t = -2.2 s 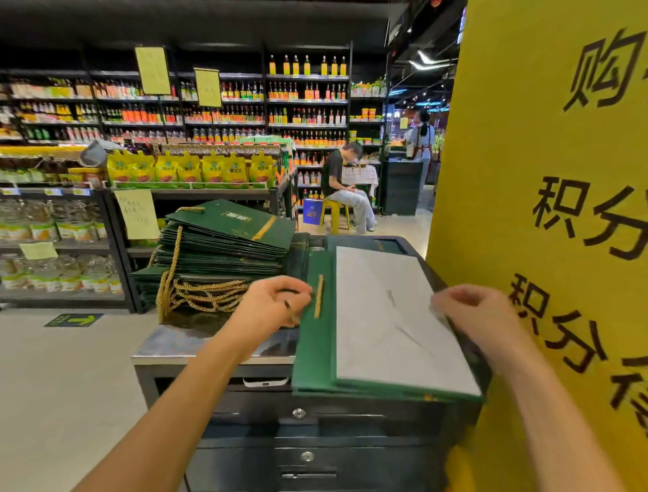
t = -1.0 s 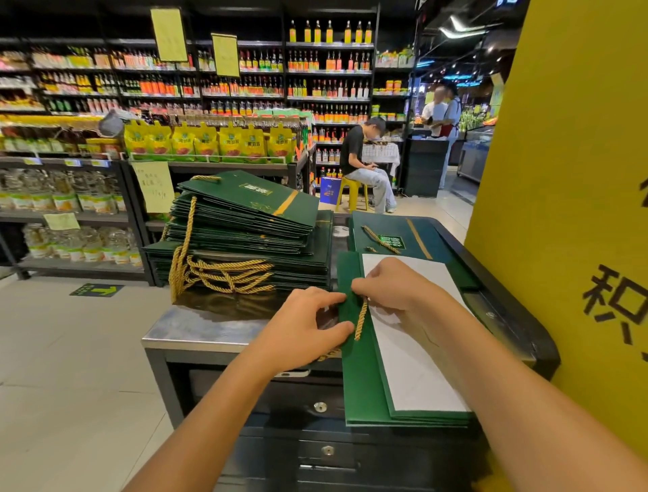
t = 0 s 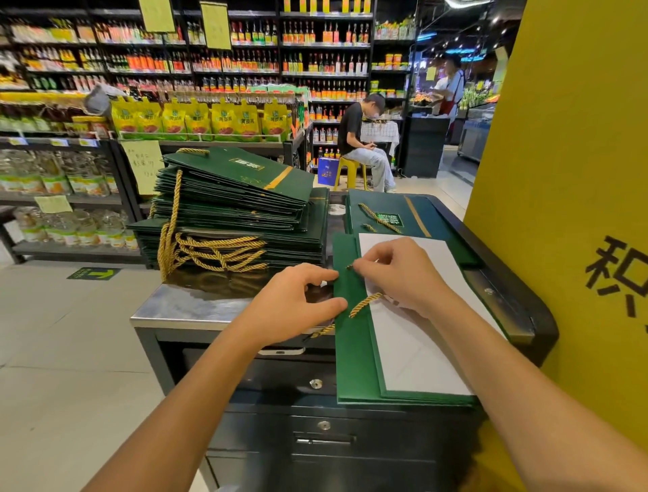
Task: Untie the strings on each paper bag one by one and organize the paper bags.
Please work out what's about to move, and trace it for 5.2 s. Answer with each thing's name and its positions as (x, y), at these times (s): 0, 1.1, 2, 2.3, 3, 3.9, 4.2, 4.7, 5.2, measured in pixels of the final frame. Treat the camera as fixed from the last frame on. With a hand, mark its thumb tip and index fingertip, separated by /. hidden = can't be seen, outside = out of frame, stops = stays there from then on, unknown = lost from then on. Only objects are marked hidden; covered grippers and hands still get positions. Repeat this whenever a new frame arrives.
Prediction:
green paper bag with gold rope handles: (410, 314) (411, 315) (421, 312) (421, 310) (459, 133) (416, 302) (416, 308) stops
left hand: (345, 298)/(340, 267) (340, 284)/(351, 280) (347, 293)/(343, 282) (345, 289)/(354, 291) (328, 162)/(334, 155) (343, 286)/(345, 272) stops
right hand: (356, 261)/(356, 272) (362, 285)/(363, 292) (449, 281)/(476, 295) (445, 281)/(479, 300) (611, 112)/(605, 121) (450, 295)/(460, 281) (359, 263)/(373, 262) (355, 266)/(364, 280) (384, 255)/(382, 260)

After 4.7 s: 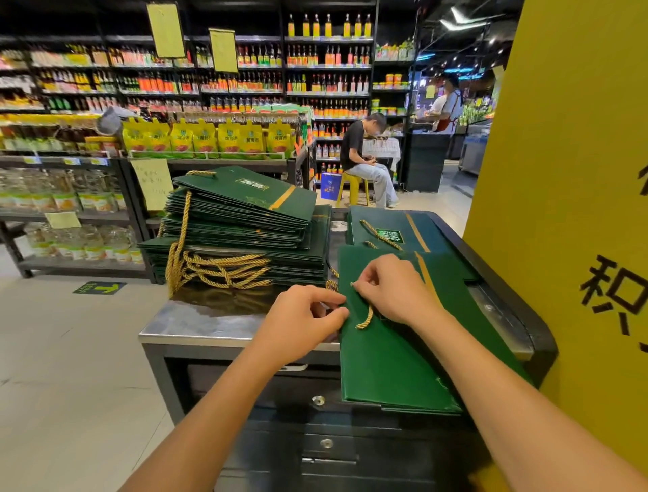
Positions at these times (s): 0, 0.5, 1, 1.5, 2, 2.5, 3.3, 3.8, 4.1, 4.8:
green paper bag with gold rope handles: (415, 327) (410, 325) (404, 328) (404, 331) (415, 328) (424, 325) (430, 262) (415, 205) (407, 216) (401, 224)
left hand: (345, 306)/(347, 293) (344, 306)/(346, 291) (345, 308)/(347, 292) (347, 307)/(347, 295) (347, 310)/(348, 292) (351, 311)/(356, 290) (352, 263)/(356, 235) (359, 219)/(367, 209) (357, 226)/(355, 205) (389, 233)/(386, 217)
right hand: (356, 283)/(364, 297) (384, 272)/(382, 277) (363, 325)/(364, 327) (384, 285)/(380, 295) (409, 266)/(403, 270) (448, 311)/(472, 298) (450, 278)/(477, 251) (438, 224)/(451, 218) (432, 236)/(436, 226) (411, 236)/(413, 225)

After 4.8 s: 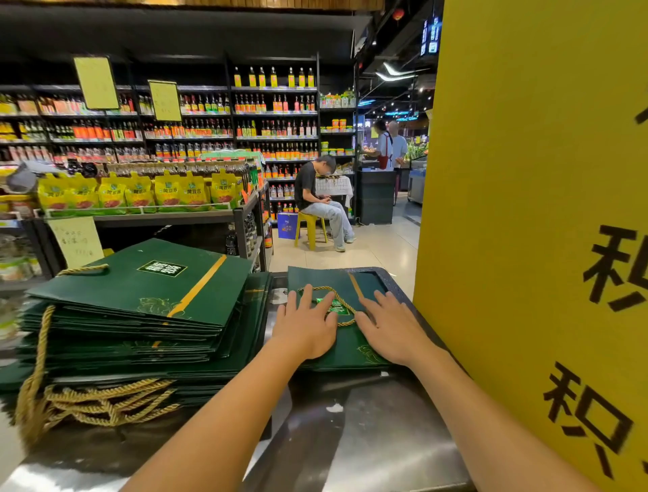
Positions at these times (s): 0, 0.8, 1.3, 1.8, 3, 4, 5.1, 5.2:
green paper bag with gold rope handles: (339, 312) (335, 309) (313, 332) stops
green paper bag with gold rope handles: (154, 278) (154, 278) (157, 277) (169, 273) (355, 358) (357, 370) (359, 365) (360, 365)
left hand: (333, 308)/(330, 287) (324, 306)/(309, 312) (115, 253)/(101, 266) (64, 284)/(41, 288) (263, 456)/(265, 458) (228, 454)/(232, 460) (268, 375)/(271, 362) (272, 376)/(271, 359)
right hand: (357, 311)/(360, 294) (347, 310)/(351, 302) (209, 284)/(238, 312) (203, 306)/(236, 318) (438, 404)/(448, 388) (286, 452)/(273, 424) (349, 398)/(360, 391) (346, 399)/(358, 386)

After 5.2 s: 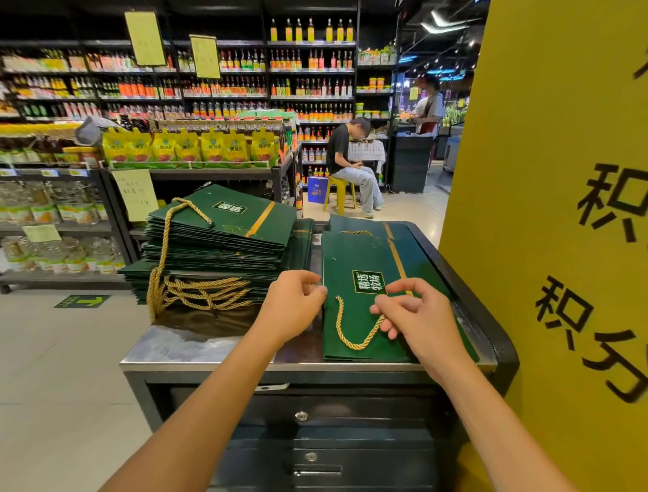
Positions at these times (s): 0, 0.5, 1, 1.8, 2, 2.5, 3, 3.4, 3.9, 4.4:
green paper bag with gold rope handles: (388, 290) (386, 314) (394, 331) (390, 330) (389, 330) (392, 332) (391, 331) (391, 329) (392, 331) (379, 310)
left hand: (322, 284)/(319, 275) (337, 312)/(333, 297) (341, 307)/(332, 313) (318, 307)/(352, 285) (325, 311)/(355, 285) (339, 292)/(340, 283) (340, 289)/(338, 290) (319, 299)/(325, 294) (338, 317)/(327, 285) (316, 308)/(321, 300)
right hand: (378, 300)/(388, 293) (371, 296)/(375, 287) (347, 276)/(341, 271) (337, 269)/(344, 279) (325, 275)/(342, 284) (346, 282)/(348, 285) (348, 281)/(348, 283) (343, 279)/(347, 280) (337, 293)/(330, 283) (405, 303)/(436, 301)

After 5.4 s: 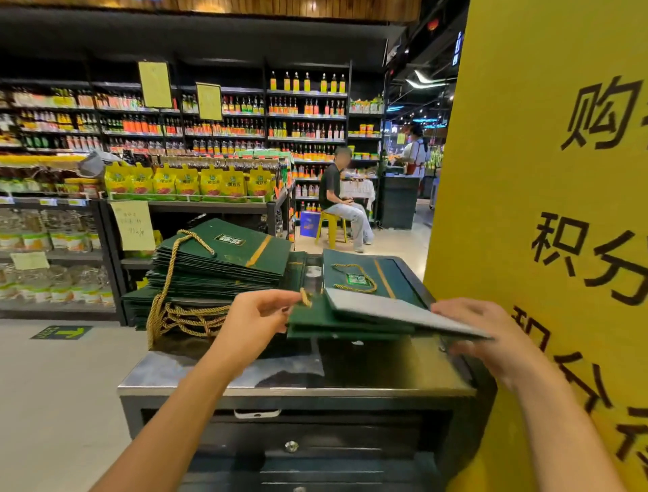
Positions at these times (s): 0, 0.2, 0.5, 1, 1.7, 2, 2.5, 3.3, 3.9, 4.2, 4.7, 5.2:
green paper bag with gold rope handles: (380, 317) (375, 356) (370, 366) (372, 371) (377, 372) (374, 368) (368, 373) (364, 377) (363, 379) (366, 375) (362, 359) (390, 235)
left hand: (286, 313)/(303, 300) (290, 337)/(309, 335) (306, 342)/(317, 343) (311, 350)/(305, 339) (310, 343)/(310, 348) (315, 335)/(314, 343) (311, 340)/(310, 344) (305, 339)/(305, 343) (308, 343)/(305, 340) (305, 341)/(306, 338) (301, 327)/(302, 334) (301, 243)/(303, 242)
right hand: (434, 307)/(426, 313) (412, 350)/(417, 343) (355, 315)/(357, 322) (319, 321)/(333, 334) (325, 325)/(323, 329) (329, 320)/(326, 327) (337, 301)/(331, 312) (312, 386)/(300, 362) (347, 325)/(343, 329) (361, 337)/(368, 325) (410, 326)/(422, 333) (478, 226)/(477, 219)

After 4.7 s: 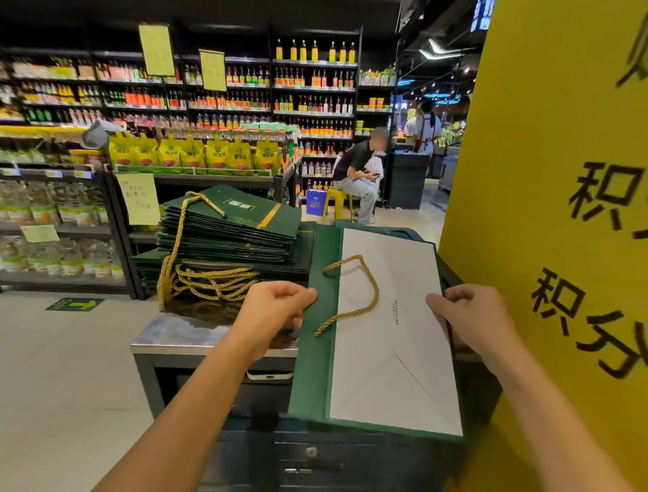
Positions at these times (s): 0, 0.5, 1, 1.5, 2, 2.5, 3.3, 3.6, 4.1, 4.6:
green paper bag with gold rope handles: (377, 325) (412, 191) (392, 303) (385, 328) (383, 336) (379, 333) (379, 334) (379, 332) (374, 318) (393, 262)
left hand: (314, 292)/(315, 300) (317, 200)/(319, 200) (316, 288)/(320, 289) (324, 310)/(316, 300) (323, 307)/(324, 313) (320, 306)/(321, 313) (322, 308)/(318, 306) (318, 310)/(317, 308) (310, 296)/(314, 292) (341, 248)/(335, 227)
right hand: (427, 293)/(439, 300) (509, 180)/(509, 172) (442, 310)/(444, 302) (341, 289)/(346, 272) (344, 279)/(345, 291) (340, 315)/(339, 304) (389, 290)/(389, 290) (377, 297)/(379, 298) (410, 328)/(423, 302) (428, 259)/(442, 239)

